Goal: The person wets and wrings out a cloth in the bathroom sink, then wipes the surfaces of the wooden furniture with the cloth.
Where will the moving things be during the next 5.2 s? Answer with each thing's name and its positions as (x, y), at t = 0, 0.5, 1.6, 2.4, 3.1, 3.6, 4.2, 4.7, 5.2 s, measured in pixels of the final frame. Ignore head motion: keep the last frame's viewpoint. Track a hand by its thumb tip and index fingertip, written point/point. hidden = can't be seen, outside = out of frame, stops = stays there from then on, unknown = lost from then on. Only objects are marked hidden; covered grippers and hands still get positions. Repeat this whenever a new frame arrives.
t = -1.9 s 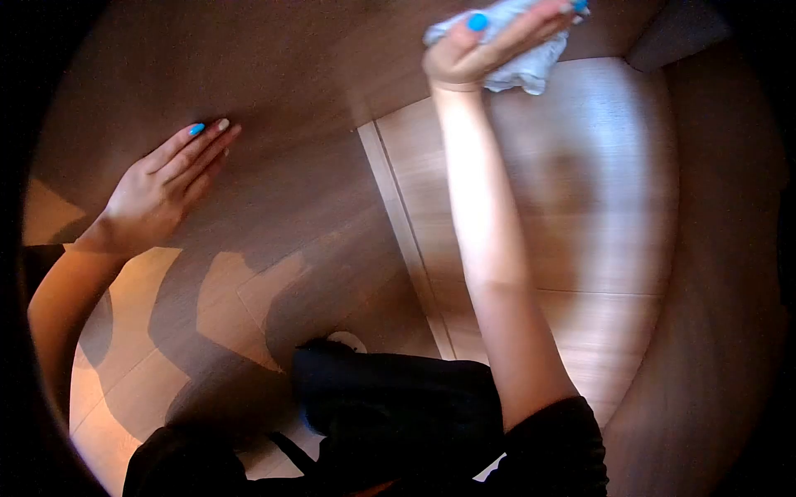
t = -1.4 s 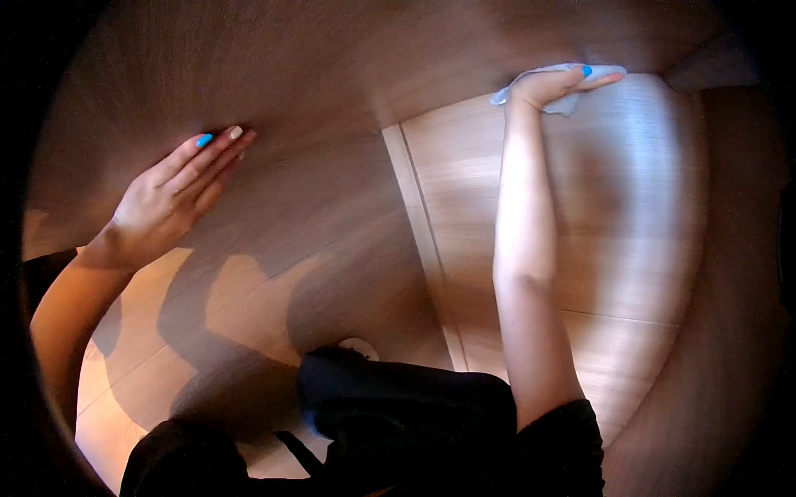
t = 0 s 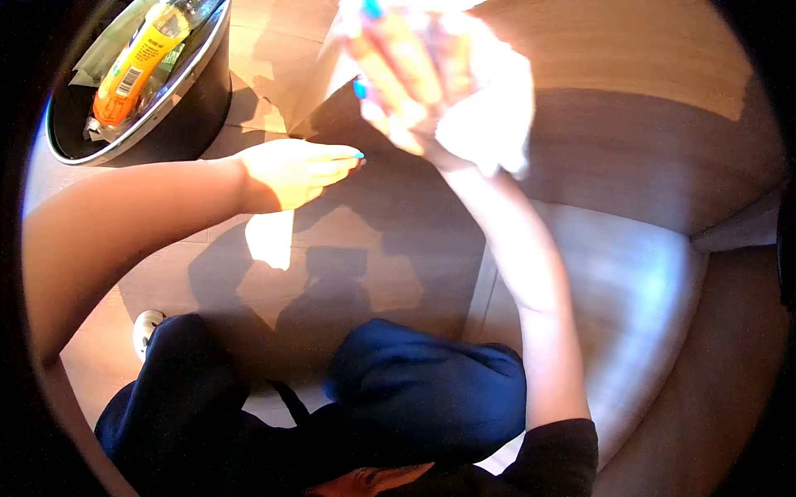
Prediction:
white cleaning cloth: (483, 99) (411, 132) (620, 201) (449, 138) (621, 212) (613, 208) (603, 203) (525, 162) (593, 207)
left hand: (307, 190)/(320, 173) (313, 205)/(336, 184) (353, 144)/(388, 128) (371, 196)/(391, 185) (443, 200)/(465, 196) unknown
right hand: (382, 77)/(353, 39) (360, 116)/(331, 100) (632, 199)/(659, 215) (394, 123)/(374, 95) (621, 180)/(653, 189) unknown

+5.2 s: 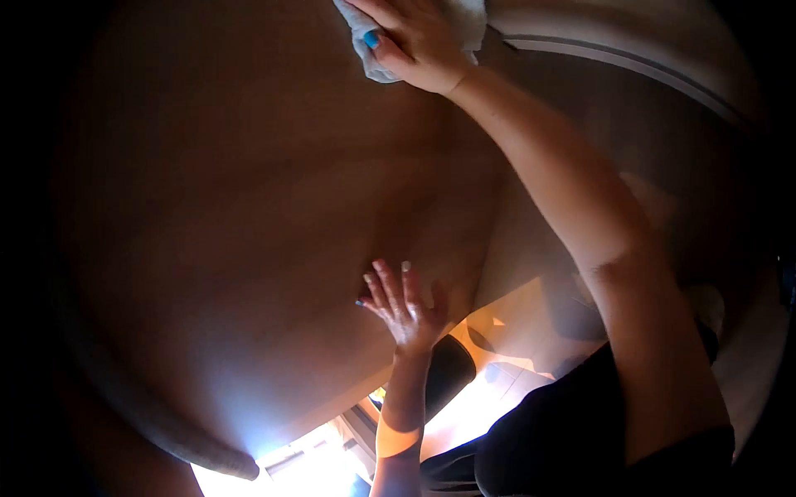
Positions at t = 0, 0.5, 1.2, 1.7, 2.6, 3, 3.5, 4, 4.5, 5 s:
white cleaning cloth: (404, 31) (490, 75) (489, 104) (422, 139) (462, 144) (483, 143) (458, 171) (328, 248) (458, 190) (464, 191)
left hand: (430, 280)/(404, 264) (441, 281)/(410, 251) (441, 284)/(409, 251) (455, 290)/(401, 261) unknown
right hand: (369, 36)/outside (459, 60)/(471, 28) (503, 68)/(506, 69) (363, 147)/(379, 92) (453, 128)/(470, 97) (489, 122)/(499, 113) (446, 156)/(469, 124) (336, 308)/(291, 309) (456, 175)/(473, 148) (470, 173)/(486, 155)

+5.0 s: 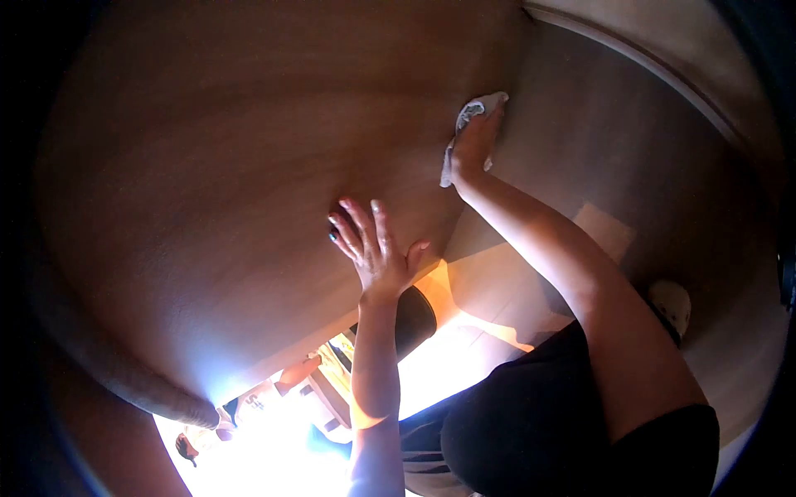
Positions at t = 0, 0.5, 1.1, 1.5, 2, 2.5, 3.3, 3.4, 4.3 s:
white cleaning cloth: (470, 130) (332, 169) (392, 152) (457, 139) (459, 145) (287, 231) (451, 161) (451, 161) (379, 183)
left hand: (433, 242)/(376, 201) (408, 285)/(345, 276) (416, 272)/(366, 260) (424, 270)/(380, 258) (424, 266)/(378, 256) (370, 274)/(307, 295) (369, 255)/(330, 244) (370, 253)/(332, 242) (386, 276)/(335, 259)
right hand: (482, 113)/(502, 99) (311, 227)/(291, 173) (376, 188)/(356, 154) (467, 124)/(487, 105) (466, 125)/(481, 111) (297, 312)/(245, 300) (463, 144)/(480, 128) (462, 145)/(477, 132) (366, 229)/(343, 212)

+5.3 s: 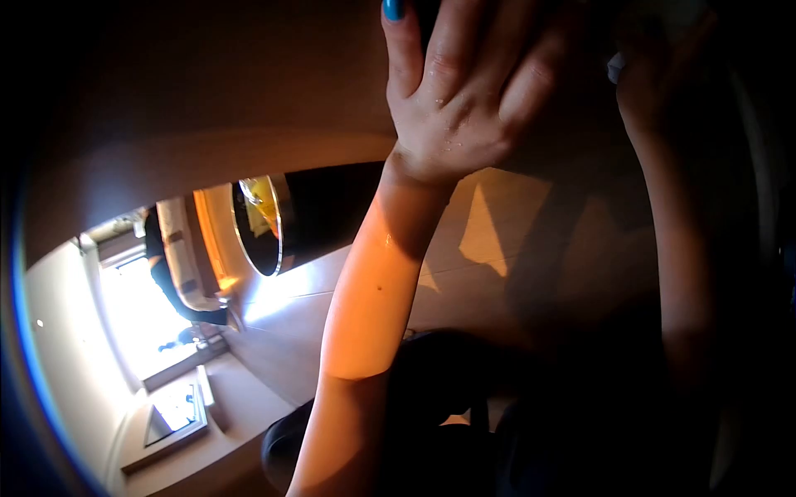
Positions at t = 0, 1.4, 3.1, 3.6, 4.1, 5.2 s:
white cleaning cloth: (622, 62) (464, 130) (543, 100) hidden (616, 75) (478, 128)
left hand: (536, 35)/outside (437, 208)/(392, 198) (501, 179)/(452, 162) (558, 163)/(509, 139) (472, 174)/(460, 162) (425, 194)/(429, 181)
right hand: (640, 30)/(707, 24) (463, 142)/(427, 162) (531, 118)/(506, 121) unknown

